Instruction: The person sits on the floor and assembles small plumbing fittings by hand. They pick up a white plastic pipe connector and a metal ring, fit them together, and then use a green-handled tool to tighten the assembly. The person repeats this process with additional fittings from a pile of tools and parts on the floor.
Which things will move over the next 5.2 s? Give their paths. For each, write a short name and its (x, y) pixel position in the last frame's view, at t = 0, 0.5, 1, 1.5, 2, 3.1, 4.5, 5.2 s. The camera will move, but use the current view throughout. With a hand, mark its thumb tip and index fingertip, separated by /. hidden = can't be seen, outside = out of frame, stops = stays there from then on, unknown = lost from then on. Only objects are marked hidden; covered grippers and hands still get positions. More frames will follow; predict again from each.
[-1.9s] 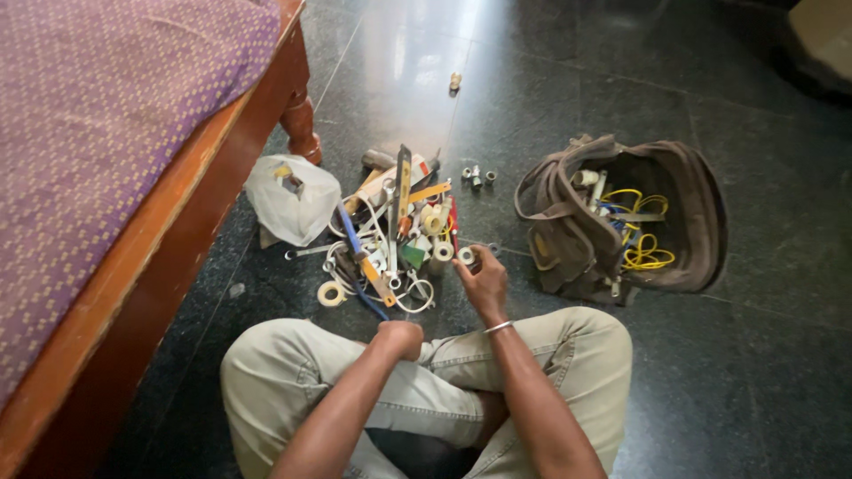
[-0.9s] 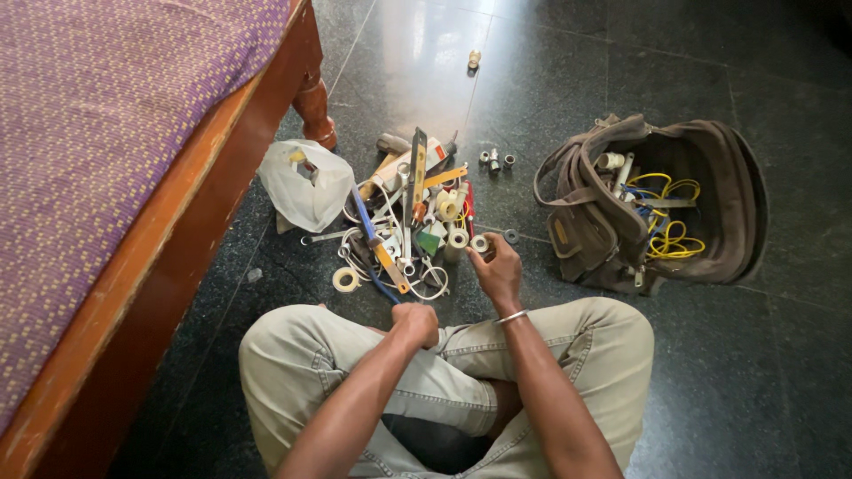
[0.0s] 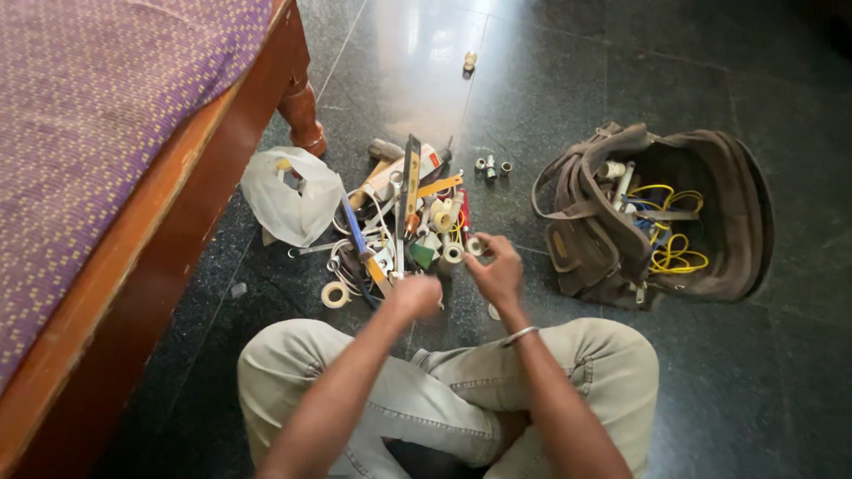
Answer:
small white plastic ring: (474, 246) (462, 240) (455, 241) (457, 245) (459, 246) (457, 251) hidden hidden
dark grey washer: (509, 245) (509, 245) (509, 245) (509, 245) (509, 245) (509, 245) hidden (494, 260)
left hand: (430, 306)/(428, 304) (441, 239)/(442, 236) (444, 239)/(443, 237) (450, 238)/(447, 237) (451, 243)/(449, 240) (447, 246)/(447, 237) stops
right hand: (466, 256)/(476, 235) (460, 252)/(466, 229) (454, 253)/(455, 230) (456, 255)/(458, 232) (455, 260)/(460, 234) (460, 249)/(468, 244) (493, 272)/(500, 243) (491, 268)/(502, 254)

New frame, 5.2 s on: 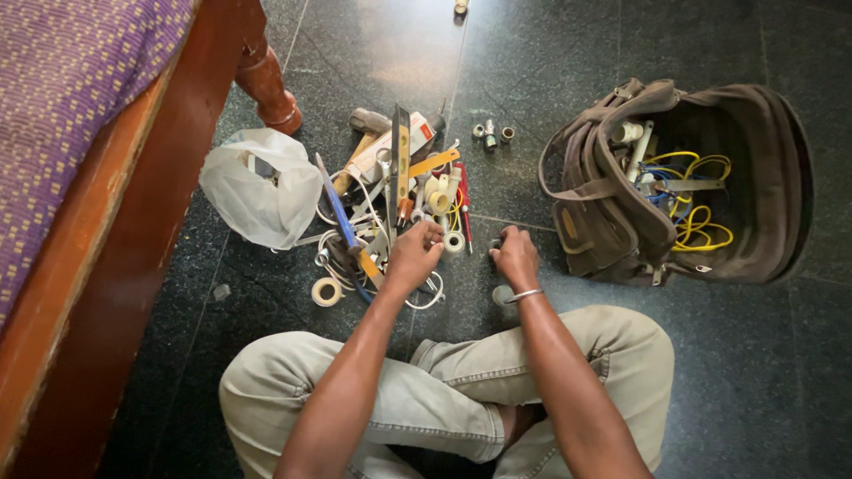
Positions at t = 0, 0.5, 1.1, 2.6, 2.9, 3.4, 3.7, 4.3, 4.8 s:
translucent white plastic cap: (502, 295) (502, 295) (502, 295) hidden (481, 306) (455, 288) (443, 295) (401, 352) (400, 355)
left hand: (442, 244)/(439, 232) (442, 244)/(440, 232) (441, 242)/(441, 228) (438, 241)/(438, 226) (439, 244)/(438, 232) (457, 290)/(443, 279) (457, 299)/(439, 276) (412, 329)/(412, 300) (418, 333)/(402, 295)
right hand: (492, 252)/(504, 236) (485, 250)/(500, 243) (499, 216)/(488, 232) (495, 315)/(518, 296) (475, 302)/(487, 299) (466, 276)/(463, 286) (459, 278)/(456, 289) (421, 326)/(408, 317) (422, 331)/(416, 312)

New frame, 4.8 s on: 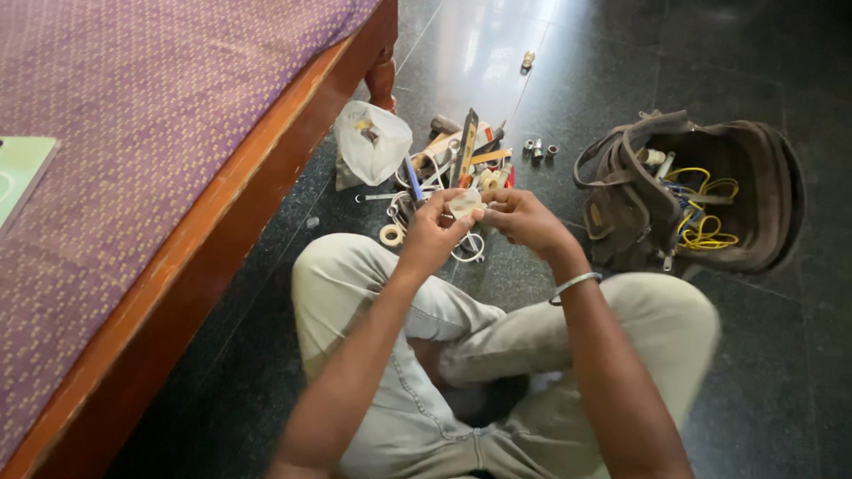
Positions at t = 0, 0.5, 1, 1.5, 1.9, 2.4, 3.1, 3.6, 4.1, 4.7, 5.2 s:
dark grey washer: hidden (524, 179) (512, 176) (512, 174) (505, 179) (509, 174) (496, 174) (493, 172) (492, 183) (486, 189) (480, 186)
translucent white plastic cap: (465, 206) (481, 193) (485, 151) (491, 148) (492, 155) (497, 161) (496, 147) (495, 145) (493, 160) (488, 168) (482, 166)
left hand: (473, 216)/(465, 193) (486, 217)/(477, 200) (488, 180)/(481, 162) (494, 187)/(491, 163) (496, 192)/(495, 169) (495, 192)/(498, 174) (492, 188)/(496, 172) (488, 184)/(493, 169) (486, 186)/(488, 173) (481, 193)/(483, 182) (477, 185)/(476, 183)
right hand: (477, 214)/(471, 211) (527, 163)/(522, 168) (513, 184)/(510, 165) (509, 175)/(510, 163) (507, 178)/(509, 171) (516, 173)/(515, 168) (502, 175)/(499, 167) (496, 181)/(496, 167) (504, 174)/(505, 163) (519, 186)/(517, 179) (513, 211)/(507, 198)

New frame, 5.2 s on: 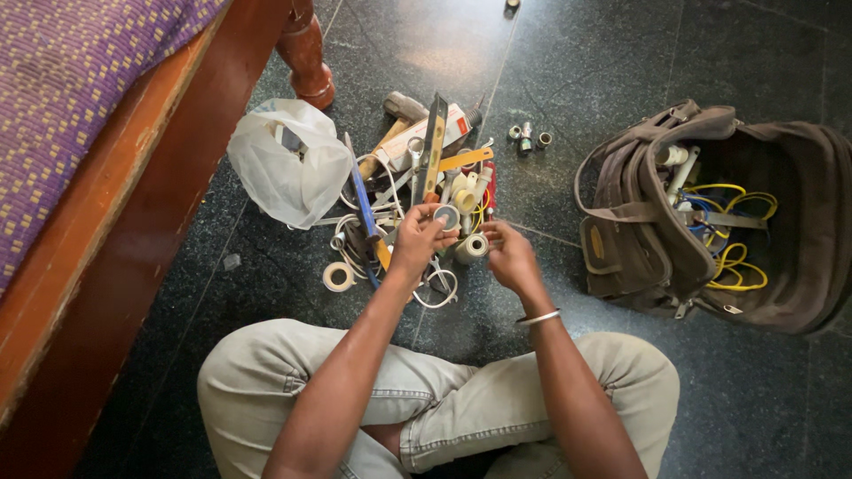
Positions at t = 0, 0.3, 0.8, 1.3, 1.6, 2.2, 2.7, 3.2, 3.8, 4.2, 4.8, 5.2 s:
white plastic cylindrical housing: (471, 249) (472, 250) (473, 250) (476, 244) (482, 232) (469, 234) (463, 234) (461, 233) (460, 233) (459, 233) (464, 237) (454, 239)
left hand: (442, 218)/(442, 210) (426, 208)/(435, 210) (423, 208)/(429, 211) (424, 208)/(433, 210) (426, 207)/(435, 208) (432, 212)/(441, 200) (438, 214)/(442, 201) (442, 215)/(444, 201) (438, 214)/(441, 201) (440, 212)/(443, 198) (445, 221)/(454, 202) (433, 207)/(444, 208)
right hand: (490, 246)/(482, 227) (465, 274)/(469, 249) (461, 267)/(467, 252) (459, 261)/(469, 247) (463, 247)/(473, 229) (460, 246)/(469, 220) (458, 251)/(470, 218) (454, 251)/(466, 219) (454, 249)/(466, 216) (456, 249)/(467, 216) (457, 249)/(470, 221) (453, 253)/(465, 224)

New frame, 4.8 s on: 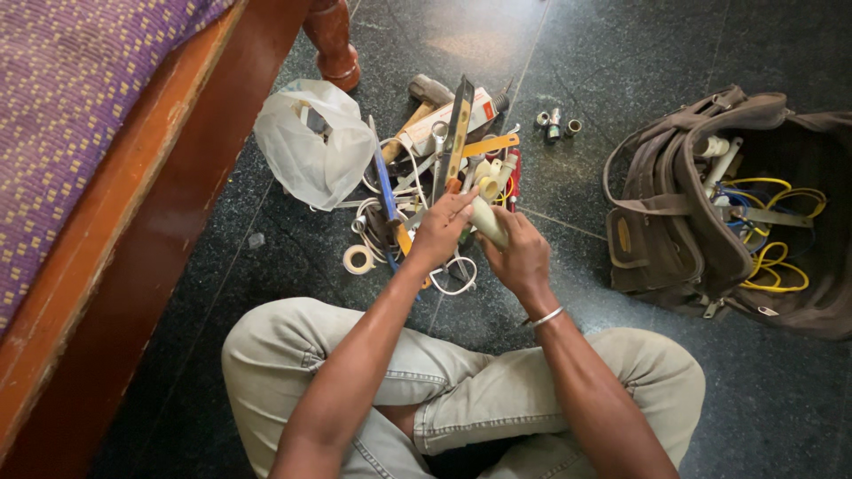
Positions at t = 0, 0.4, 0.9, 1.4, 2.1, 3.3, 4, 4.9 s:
white plastic cylindrical housing: (487, 222) (477, 223) (470, 234) (475, 239) (475, 233) (496, 222) (733, 194) hidden
translucent white plastic cap: (475, 204) (464, 211) hidden hidden hidden (485, 201) (773, 180) hidden
left hand: (468, 207)/(479, 189) (457, 193)/(468, 194) (454, 196)/(454, 216) (460, 199)/(459, 222) (450, 194)/(454, 208) (481, 214)/(483, 184) (478, 207)/(474, 186) (476, 210)/(471, 188)
right hand: (480, 236)/(494, 209) (475, 241)/(488, 211) (462, 249)/(478, 227) (464, 251)/(479, 240) (464, 249)/(482, 223) (483, 237)/(483, 231) (725, 197)/(726, 179) (741, 207)/(755, 189)

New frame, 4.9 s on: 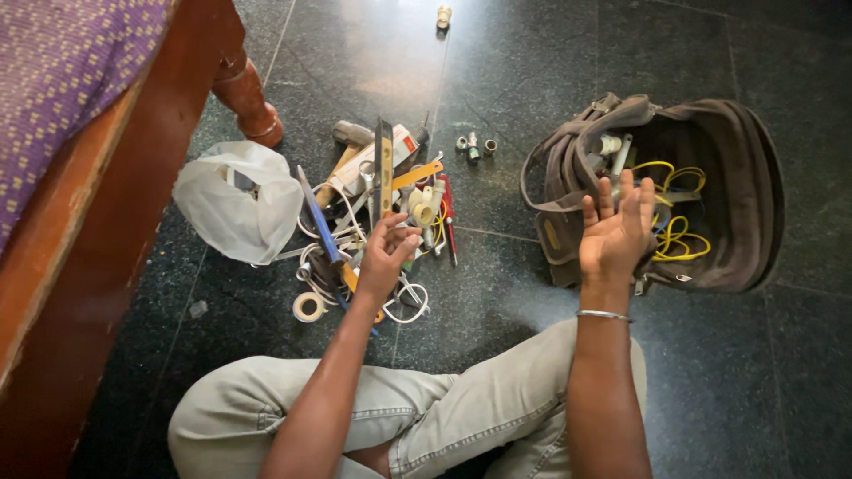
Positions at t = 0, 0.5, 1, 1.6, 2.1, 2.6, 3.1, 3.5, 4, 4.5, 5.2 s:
flat green plastic piece: hidden (399, 255) (399, 255) (399, 255) (399, 255) (397, 250) (403, 251) (407, 251) (406, 250) (406, 244) (414, 232)
left hand: (413, 238)/(406, 218) (376, 220)/(384, 207) (371, 222)/(380, 210) (364, 223)/(363, 212) (360, 222)/(362, 216) (406, 290)/(394, 281) (402, 283)/(402, 273) (400, 282)/(402, 275) (405, 291)/(410, 285) (410, 298)/(410, 300) (406, 269)/(387, 258)
right hand: (640, 196)/(651, 177) (620, 192)/(616, 171) (606, 192)/(584, 174) (450, 230)/(459, 213) (408, 287)/(413, 256) (404, 254)/(416, 249) (403, 255)/(417, 251) (405, 252)/(421, 251) (405, 252)/(421, 254) (408, 245)/(423, 247) (426, 228)/(435, 237)

